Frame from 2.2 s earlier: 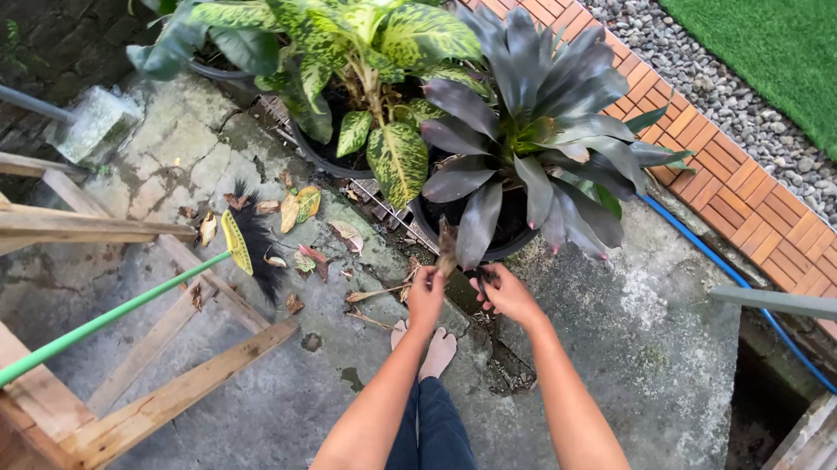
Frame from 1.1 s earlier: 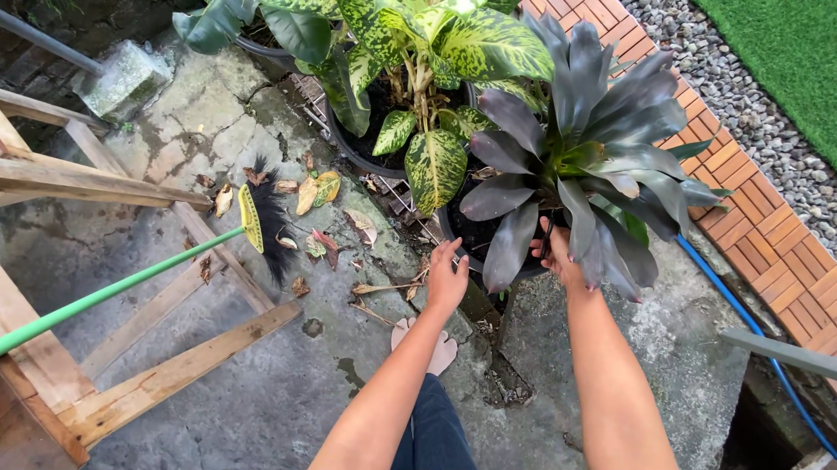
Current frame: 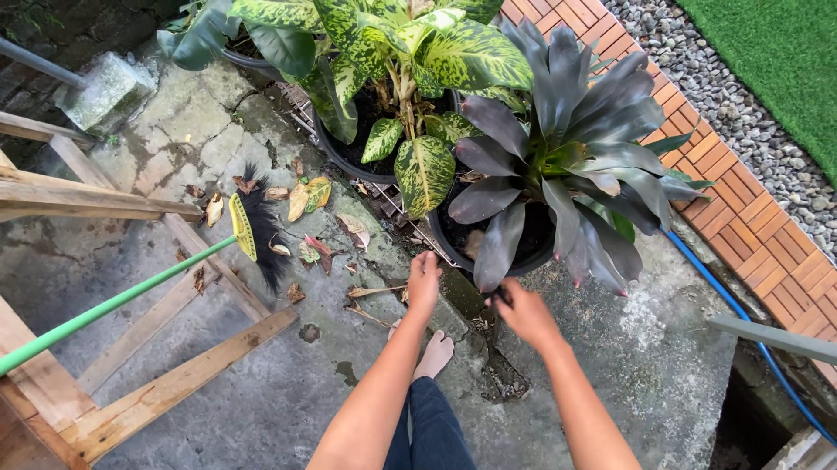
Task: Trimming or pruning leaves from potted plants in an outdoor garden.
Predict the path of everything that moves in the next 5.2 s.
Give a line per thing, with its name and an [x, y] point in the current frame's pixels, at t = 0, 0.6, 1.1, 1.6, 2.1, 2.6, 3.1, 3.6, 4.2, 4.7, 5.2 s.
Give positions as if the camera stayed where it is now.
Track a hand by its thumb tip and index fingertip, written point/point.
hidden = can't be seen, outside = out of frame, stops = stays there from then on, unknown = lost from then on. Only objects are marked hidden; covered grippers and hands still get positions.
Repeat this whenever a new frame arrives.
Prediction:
black-handled scissors: [498, 292] [432, 307] [521, 273] hidden hidden hidden [489, 312] [465, 329] [501, 278] [494, 283] [437, 310]
dry brown leaf: [473, 243] [420, 272] hidden hidden hidden hidden hidden hidden hidden hidden hidden
left hand: [435, 254]/[431, 250] [387, 289]/[396, 287] [443, 254]/[437, 241] [467, 286]/[456, 235] [467, 285]/[456, 234] [462, 277]/[453, 233] [453, 261]/[444, 238] [442, 265]/[432, 244] [461, 271]/[449, 245] [446, 267]/[436, 243] [421, 267]/[411, 246]
right hand: [495, 299]/[498, 283] [428, 322]/[444, 303] [514, 274]/[519, 280] [554, 221]/[542, 225] [562, 200]/[539, 202] [548, 247]/[537, 243] [479, 324]/[488, 318] [459, 340]/[474, 321] [497, 283]/[521, 276] [490, 291]/[504, 282] [433, 324]/[450, 298]

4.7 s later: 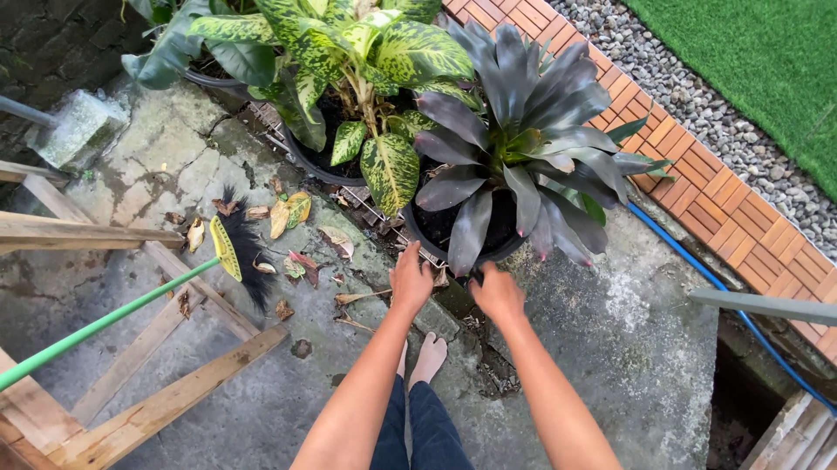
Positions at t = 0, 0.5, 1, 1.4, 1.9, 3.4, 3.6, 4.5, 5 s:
black-handled scissors: [476, 275] [423, 306] [460, 266] [464, 270] [491, 257] [502, 262] [504, 286] [376, 241] [341, 172]
left hand: [428, 264]/[417, 242] [403, 266]/[393, 246] [405, 270]/[398, 259] [414, 276]/[403, 256] [426, 266]/[415, 248] [437, 255]/[417, 257] [430, 258]/[423, 262] [341, 214]/[330, 200] [336, 146]/[329, 138]
right hand: [472, 283]/[486, 273] [419, 319]/[434, 293] [457, 276]/[473, 277] [455, 280]/[476, 274] [486, 250]/[492, 248] [500, 245]/[491, 262] [503, 282]/[496, 289] [371, 236]/[371, 248] [332, 157]/[339, 172]

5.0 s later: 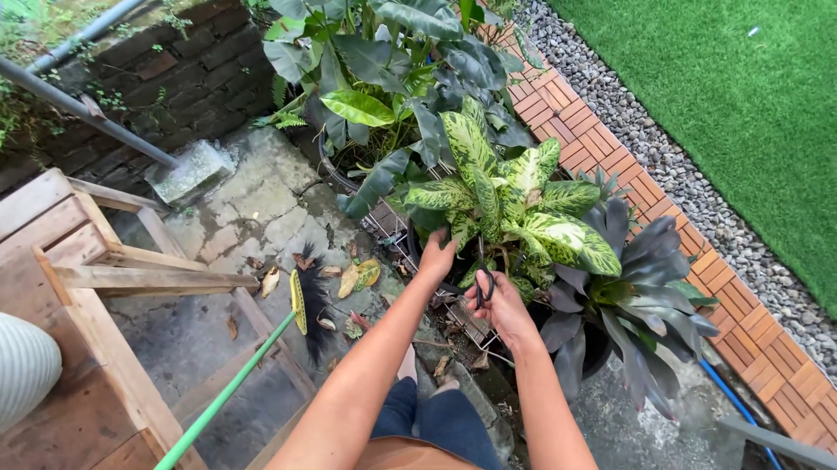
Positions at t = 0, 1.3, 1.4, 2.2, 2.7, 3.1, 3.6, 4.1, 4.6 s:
black-handled scissors: [484, 283] [494, 280] [494, 277] [474, 268] [474, 300] [537, 306] [562, 261] [568, 298] [532, 258]
left hand: [455, 240]/[444, 228] [457, 239]/[458, 238] [457, 228]/[459, 230] [445, 236]/[447, 237] [415, 274]/[405, 271] [430, 214]/[422, 216] [523, 199]/[499, 174] [480, 197]/[470, 195] [467, 198]/[459, 212]
right hand: [482, 272]/[477, 280] [488, 277]/[488, 277] [489, 277]/[488, 277] [466, 261]/[472, 266] [469, 299]/[472, 302] [540, 327]/[529, 314] [561, 264]/[565, 254] [564, 308]/[557, 297] [543, 247]/[522, 259]

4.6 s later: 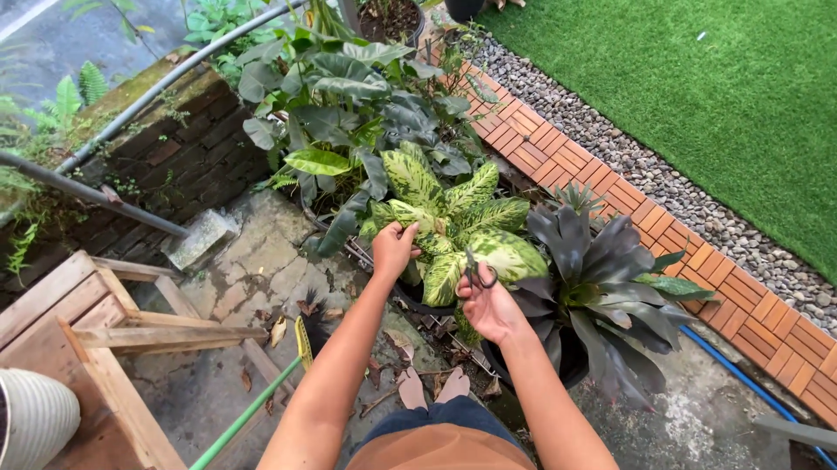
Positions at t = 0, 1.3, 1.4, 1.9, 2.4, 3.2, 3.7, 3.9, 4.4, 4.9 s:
black-handled scissors: [476, 272] [508, 315] [507, 316] [511, 314] [507, 297] [508, 306] [485, 308] [476, 316] [431, 305] [349, 226]
left hand: [415, 224]/[412, 238] [431, 246]/[437, 221] [416, 252]/[419, 225] [383, 288]/[380, 287] [409, 296]/[411, 270] [337, 216]/[342, 206] [383, 272]/[390, 266] [383, 278]/[391, 272] [348, 261]/[355, 265] [333, 209]/[338, 212]
right hand: [485, 261]/[467, 274] [518, 308]/[498, 315] [519, 311]/[498, 317] [521, 306]/[502, 315] [519, 297]/[494, 296] [517, 305]/[496, 307] [492, 305]/[472, 307] [482, 312]/[463, 315] [434, 302]/[422, 305] [348, 222]/[344, 230]

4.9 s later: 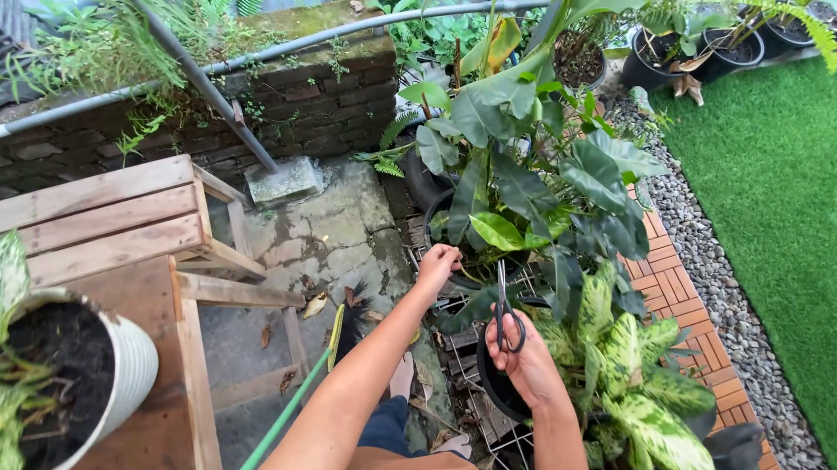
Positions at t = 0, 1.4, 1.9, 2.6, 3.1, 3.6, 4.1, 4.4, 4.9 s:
black-handled scissors: [505, 316] [502, 275] [538, 262] [494, 287] [566, 311] [578, 322] [527, 350] [557, 340] [539, 299]
left hand: [456, 248]/[458, 253] [477, 253]/[473, 242] [457, 250]/[448, 243] [450, 252]/[443, 245] [502, 286]/[486, 272] [445, 234]/[445, 237] [501, 281]/[493, 277] [547, 254]/[550, 233] [484, 330]/[492, 319]
right hand: [510, 315]/[493, 313] [498, 276]/[495, 278] [535, 259]/[528, 263] [490, 281]/[488, 290] [568, 300]/[558, 310] [580, 319]/[567, 326] [522, 348]/[524, 347] [558, 351]/[546, 344] [533, 295]/[539, 300]

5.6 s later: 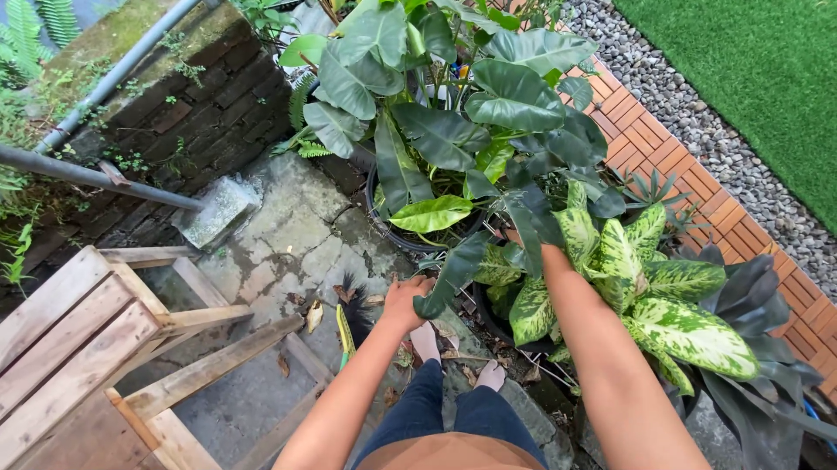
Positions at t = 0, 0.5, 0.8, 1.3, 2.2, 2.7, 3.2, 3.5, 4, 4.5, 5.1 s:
black-handled scissors: [497, 265] [496, 254] [503, 233] [477, 234] [480, 246] [495, 257] [464, 238] [472, 245] [489, 244] [461, 240] [474, 259]
left hand: [432, 304]/[435, 278] [452, 284]/[439, 270] [403, 248]/[406, 233] [389, 252]/[393, 236] [406, 261]/[402, 230] [392, 231]/[386, 206] [383, 242]/[381, 215] [384, 243]/[387, 220] [394, 242]/[390, 220] [370, 242]/[368, 210] [370, 242]/[368, 211]
right hand: [492, 232]/[497, 221] [488, 248]/[487, 257] [487, 235]/[501, 238] [467, 241]/[478, 225] [485, 233]/[477, 233] [495, 250]/[482, 254] [466, 228]/[456, 249] [467, 233]/[462, 246] [488, 233]/[473, 250] [453, 228]/[452, 242] [477, 249]/[462, 261]

